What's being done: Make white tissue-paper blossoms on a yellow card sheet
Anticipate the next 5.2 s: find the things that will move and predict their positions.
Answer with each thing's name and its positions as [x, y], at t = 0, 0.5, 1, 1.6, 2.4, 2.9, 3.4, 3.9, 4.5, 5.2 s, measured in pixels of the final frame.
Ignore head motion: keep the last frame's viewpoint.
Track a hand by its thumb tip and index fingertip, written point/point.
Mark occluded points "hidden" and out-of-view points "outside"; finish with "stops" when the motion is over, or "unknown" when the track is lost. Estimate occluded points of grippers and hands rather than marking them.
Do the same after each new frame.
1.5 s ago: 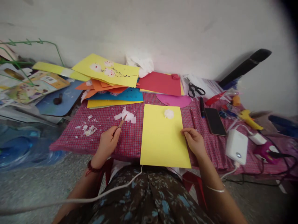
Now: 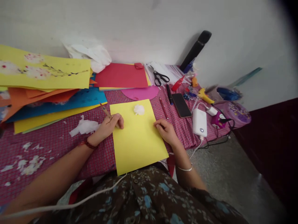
beige brush pen: [108, 114] [108, 112] [109, 112] [111, 116] [112, 117] [110, 113] [111, 117] stops
right hand: [157, 125]/[154, 127] [157, 126]/[154, 126] [156, 133]/[152, 129] [148, 161]/[142, 148] unknown

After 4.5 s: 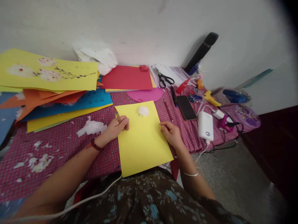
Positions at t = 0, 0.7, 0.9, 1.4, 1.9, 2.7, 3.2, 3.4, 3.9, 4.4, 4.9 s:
beige brush pen: [118, 118] [118, 117] [118, 117] [148, 150] [162, 105] [155, 107] [195, 98] [187, 97] [180, 98] [174, 100] [155, 112]
left hand: [129, 119]/[128, 128] [128, 119]/[128, 128] [128, 119]/[127, 128] [155, 159]/[154, 163] [137, 134]/[138, 130] [135, 133]/[138, 129] stops
right hand: [163, 127]/[159, 125] [163, 126]/[159, 125] [163, 126]/[159, 125] [151, 151]/[142, 145] [163, 97]/[154, 107] [158, 100]/[153, 108] [201, 92]/[192, 92] [192, 94]/[186, 94] [181, 95]/[177, 96] [173, 95]/[170, 98] [153, 109]/[152, 113]

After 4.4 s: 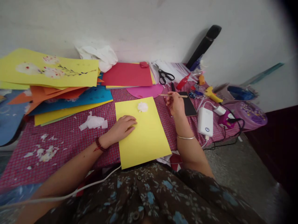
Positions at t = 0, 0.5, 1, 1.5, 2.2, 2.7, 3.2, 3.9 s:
beige brush pen: [173, 96] [153, 107] [153, 106] [156, 104] [152, 105] [153, 105] [155, 103] [155, 102]
right hand: [172, 91]/[169, 94] [151, 104]/[150, 109] [150, 104]/[150, 109] [155, 100]/[153, 106] [149, 104]/[147, 106] [150, 105]/[148, 106] [152, 101]/[151, 103] [152, 101]/[151, 102]

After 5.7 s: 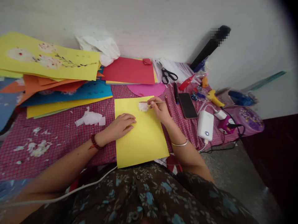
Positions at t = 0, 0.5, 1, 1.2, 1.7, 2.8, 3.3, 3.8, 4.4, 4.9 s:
beige brush pen: [152, 102] [162, 99] [164, 100] [162, 102] [162, 101] [156, 103] [156, 103] [161, 101] [156, 104] [159, 102]
right hand: [151, 101]/[148, 104] [162, 95]/[159, 101] [164, 95]/[161, 102] [160, 96]/[159, 103] [160, 97]/[158, 101] [156, 100]/[154, 103] [154, 101]/[152, 103] [159, 98]/[157, 101] [152, 103]/[150, 105] [155, 100]/[154, 102]

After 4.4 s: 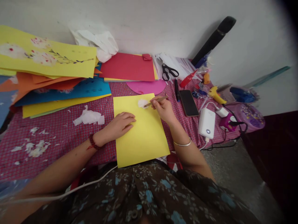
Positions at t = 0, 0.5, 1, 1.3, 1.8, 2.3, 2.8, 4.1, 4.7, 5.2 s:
beige brush pen: [156, 101] [159, 100] [155, 102] [158, 100] [157, 101] [154, 101] [157, 99] [165, 95] [163, 100] [164, 102]
left hand: [133, 125]/[136, 123] [133, 125]/[136, 123] [133, 125]/[136, 123] [133, 125]/[136, 123] [133, 125]/[136, 123] [133, 125]/[136, 123] [132, 125]/[135, 123] [116, 118]/[111, 128] [129, 129]/[126, 133] [133, 131]/[127, 133]
right hand: [152, 101]/[150, 103] [156, 97]/[154, 100] [151, 101]/[148, 104] [155, 97]/[153, 101] [155, 97]/[154, 101] [152, 101]/[148, 102] [157, 97]/[153, 98] [167, 90]/[166, 95] [165, 94]/[164, 99] [164, 96]/[164, 101]

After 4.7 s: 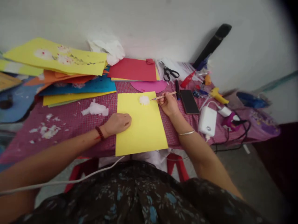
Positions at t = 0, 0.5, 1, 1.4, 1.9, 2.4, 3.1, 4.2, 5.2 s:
beige brush pen: [163, 96] [164, 98] [166, 95] [164, 95] [163, 96] [159, 97] [145, 104] [152, 104] [161, 98]
left hand: [131, 121]/[127, 125] [134, 122]/[128, 125] [135, 129]/[138, 126] [134, 129]/[136, 127] [137, 126]/[141, 119] [153, 147]/[158, 144] [155, 153]/[153, 152] [155, 152]/[153, 152] [156, 150]/[154, 151]
right hand: [165, 90]/[165, 95] [164, 92]/[164, 97] [168, 93]/[165, 95] [167, 92]/[165, 94] [162, 91]/[162, 96] [158, 89]/[156, 97] [145, 105]/[141, 103] [150, 97]/[150, 104] [162, 89]/[161, 97]

